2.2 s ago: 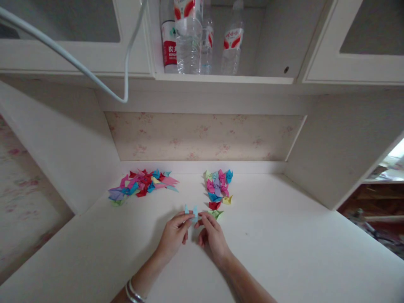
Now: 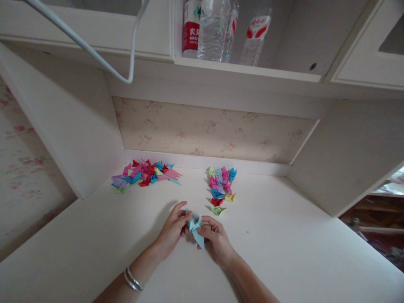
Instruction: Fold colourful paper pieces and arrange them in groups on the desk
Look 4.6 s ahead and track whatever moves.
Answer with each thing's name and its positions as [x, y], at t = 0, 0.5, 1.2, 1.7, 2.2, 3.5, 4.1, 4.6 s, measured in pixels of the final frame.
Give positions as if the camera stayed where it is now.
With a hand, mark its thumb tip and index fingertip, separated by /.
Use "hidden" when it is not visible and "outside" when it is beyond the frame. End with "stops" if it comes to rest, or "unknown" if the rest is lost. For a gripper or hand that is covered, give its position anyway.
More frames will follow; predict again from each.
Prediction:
light blue paper crane: [195, 229] [199, 218] [190, 211] [232, 182] hidden [234, 186] stops
left hand: [191, 212]/[188, 203] [195, 217]/[196, 215] [188, 207]/[188, 211] [231, 183]/[229, 185] unknown
right hand: [197, 229]/[194, 222] [201, 221]/[199, 214] [201, 220]/[196, 214] [190, 237]/[187, 236] [190, 238]/[186, 240] [192, 240]/[189, 239] [181, 222]/[181, 222] [136, 194]/[136, 188]

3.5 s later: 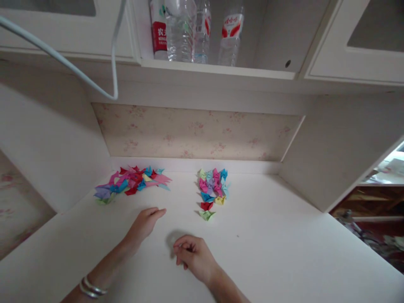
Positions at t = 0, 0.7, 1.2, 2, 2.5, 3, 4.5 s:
red paper crane: [131, 191] [131, 191] [131, 191] [148, 193] [174, 227] [174, 228] [175, 233]
left hand: [169, 211]/[158, 222] [163, 227]/[156, 239] [154, 222]/[150, 228] [161, 226]/[156, 234] [166, 225]/[171, 224] [166, 230]/[169, 232] [167, 240]/[173, 235]
right hand: [176, 253]/[173, 251] [165, 234]/[165, 233] [119, 206]/[120, 199] [147, 199]/[147, 193] [180, 230]/[179, 222] [183, 225]/[187, 218] [184, 230]/[182, 234]

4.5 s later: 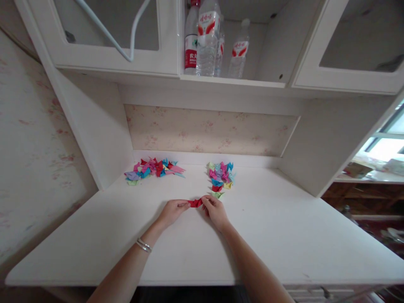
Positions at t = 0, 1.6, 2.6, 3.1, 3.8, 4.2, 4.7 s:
red paper crane: [196, 203] [229, 192] stops
light green paper crane: [132, 183] [132, 183] [132, 183] [135, 183] [140, 184] [181, 184] [236, 195]
left hand: [191, 205]/[194, 206] [190, 205]/[190, 206] [178, 200]/[179, 200] unknown
right hand: [204, 199]/[201, 203] [236, 190]/[232, 191] [228, 208]/[225, 208] [227, 208]/[224, 209] [227, 207]/[224, 210] stops

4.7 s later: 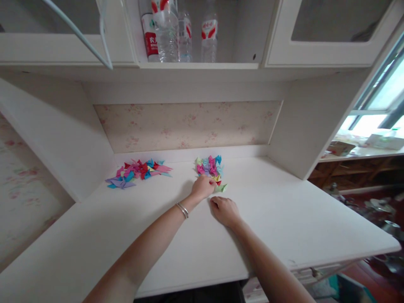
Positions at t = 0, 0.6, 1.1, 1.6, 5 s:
left hand: [213, 183]/[215, 185] [211, 185]/[212, 188] [194, 182]/[193, 189] [165, 190]/[159, 198] unknown
right hand: [213, 203]/[212, 205] [213, 202]/[212, 206] [213, 202]/[211, 204] [212, 203]/[211, 204] [125, 191]/[119, 189]

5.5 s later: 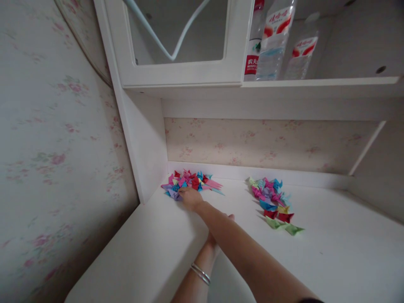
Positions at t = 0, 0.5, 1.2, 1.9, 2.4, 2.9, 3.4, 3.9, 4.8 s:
lavender paper crane: [175, 194] [193, 193] [251, 227] [254, 234] [256, 230] [255, 236] [257, 232] [290, 199] [289, 188]
right hand: [184, 200]/[177, 196] [203, 192]/[199, 193] [265, 228]/[261, 229] [267, 235]/[262, 233] [267, 238]/[257, 221] [262, 245]/[259, 244] [268, 235]/[261, 234] [299, 201]/[293, 203] [292, 186]/[291, 188]

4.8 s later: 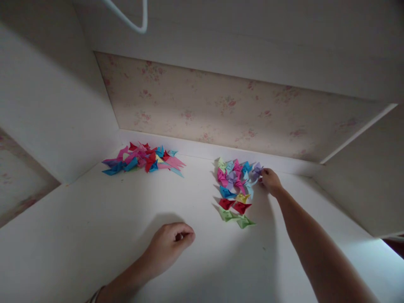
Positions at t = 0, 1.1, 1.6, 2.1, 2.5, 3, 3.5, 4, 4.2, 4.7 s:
bright blue paper crane: [154, 167] [154, 167] [155, 168] [198, 216] [202, 235] [200, 234] [200, 234] [198, 234] [199, 236] [196, 211]
left hand: [194, 235]/[195, 241] [158, 178]/[157, 177] [149, 172]/[149, 172] [187, 230]/[187, 226] [191, 244]/[192, 242] [188, 240]/[190, 236] [190, 243]/[190, 238] [189, 243]/[189, 238] [189, 246]/[190, 234] [189, 225]/[189, 221]
right hand: [260, 171]/[259, 172] [272, 213]/[270, 210] [256, 228]/[252, 226] [225, 237]/[217, 231] [213, 249]/[210, 252] [212, 253]/[212, 260] [212, 251]/[210, 256] [211, 254]/[210, 261] [210, 255]/[210, 265] [216, 250]/[209, 248]

